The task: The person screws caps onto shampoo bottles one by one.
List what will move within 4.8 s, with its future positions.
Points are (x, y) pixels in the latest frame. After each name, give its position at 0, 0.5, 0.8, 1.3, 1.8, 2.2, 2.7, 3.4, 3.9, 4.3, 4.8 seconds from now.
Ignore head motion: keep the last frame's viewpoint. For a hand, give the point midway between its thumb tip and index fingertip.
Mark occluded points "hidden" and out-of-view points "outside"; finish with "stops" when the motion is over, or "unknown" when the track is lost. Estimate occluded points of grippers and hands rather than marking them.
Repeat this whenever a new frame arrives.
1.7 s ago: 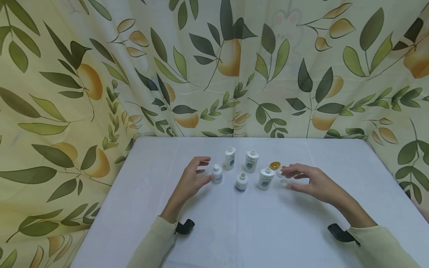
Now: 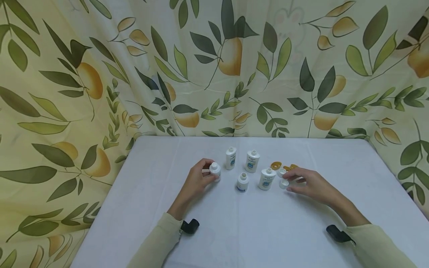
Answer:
small white bottle: (215, 172) (211, 168) (210, 166) (208, 162) (205, 160) (206, 161) (209, 162) (215, 161) (218, 161) (223, 161) (229, 162)
white screw cap: (284, 184) (284, 183) (284, 183) (285, 178) (286, 170) (283, 163) (273, 157) (259, 150) (254, 146) (247, 145) (239, 145)
left hand: (224, 170) (221, 167) (219, 166) (217, 162) (215, 159) (215, 160) (219, 160) (223, 159) (227, 159) (231, 159) (236, 160)
right hand: (292, 183) (291, 183) (290, 183) (292, 178) (292, 169) (289, 164) (277, 158) (265, 150) (257, 146) (253, 147) (245, 143)

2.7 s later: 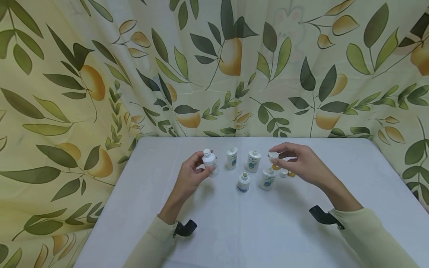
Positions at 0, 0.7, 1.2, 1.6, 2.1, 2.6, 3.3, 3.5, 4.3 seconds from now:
small white bottle: (210, 162) (216, 161) (219, 160) (223, 161) (229, 162) stops
white screw cap: (273, 156) (259, 150) (254, 146) (247, 145) (239, 145) (235, 146) (234, 149) stops
left hand: (220, 160) (224, 159) (227, 159) (231, 159) (237, 160) stops
right hand: (278, 157) (266, 150) (258, 146) (253, 147) (245, 143) (241, 148) stops

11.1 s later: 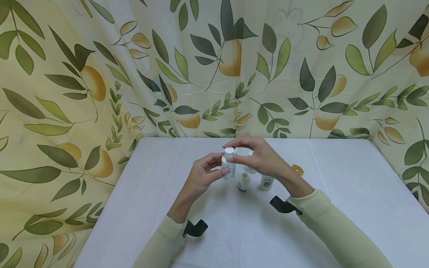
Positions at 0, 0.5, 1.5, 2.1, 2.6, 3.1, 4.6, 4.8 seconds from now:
small white bottle: (229, 167) (229, 167) (228, 167) (229, 167) (229, 166) (227, 167) (220, 170) (218, 171)
white screw cap: (229, 152) (231, 153) (229, 153) (230, 153) (230, 152) (229, 155) (220, 160) (219, 162)
left hand: (236, 163) (237, 164) (236, 164) (237, 164) (236, 163) (235, 164) (229, 167) (228, 168)
right hand: (234, 154) (235, 157) (235, 156) (236, 156) (236, 154) (234, 156) (227, 162) (225, 164)

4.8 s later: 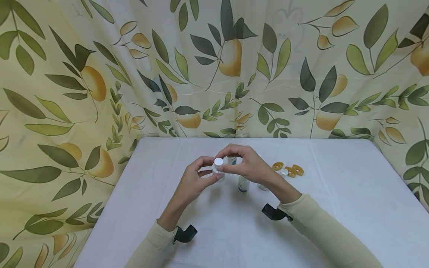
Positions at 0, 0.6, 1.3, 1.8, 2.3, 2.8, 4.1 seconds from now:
small white bottle: (219, 171) (211, 178) (201, 186) (193, 194) (188, 196) stops
white screw cap: (219, 162) (211, 171) (200, 179) (190, 186) (185, 188) stops
left hand: (228, 168) (221, 175) (211, 184) (202, 190) (196, 192) (195, 193) (196, 182)
right hand: (225, 164) (217, 172) (206, 180) (197, 186) (193, 188) (191, 189) (202, 180)

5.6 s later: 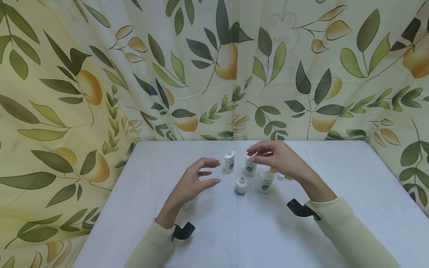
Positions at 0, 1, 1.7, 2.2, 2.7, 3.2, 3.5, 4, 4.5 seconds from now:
small white bottle with blue label: (241, 185) (241, 185) (241, 185) (242, 185) (242, 185) (239, 182) (237, 178) (235, 175) (232, 173)
left hand: (227, 171) (245, 177) (249, 181) (252, 183) (252, 183) (249, 179) (246, 174) (244, 172) (241, 169)
right hand: (256, 157) (281, 159) (285, 166) (288, 169) (290, 173) (289, 173) stops

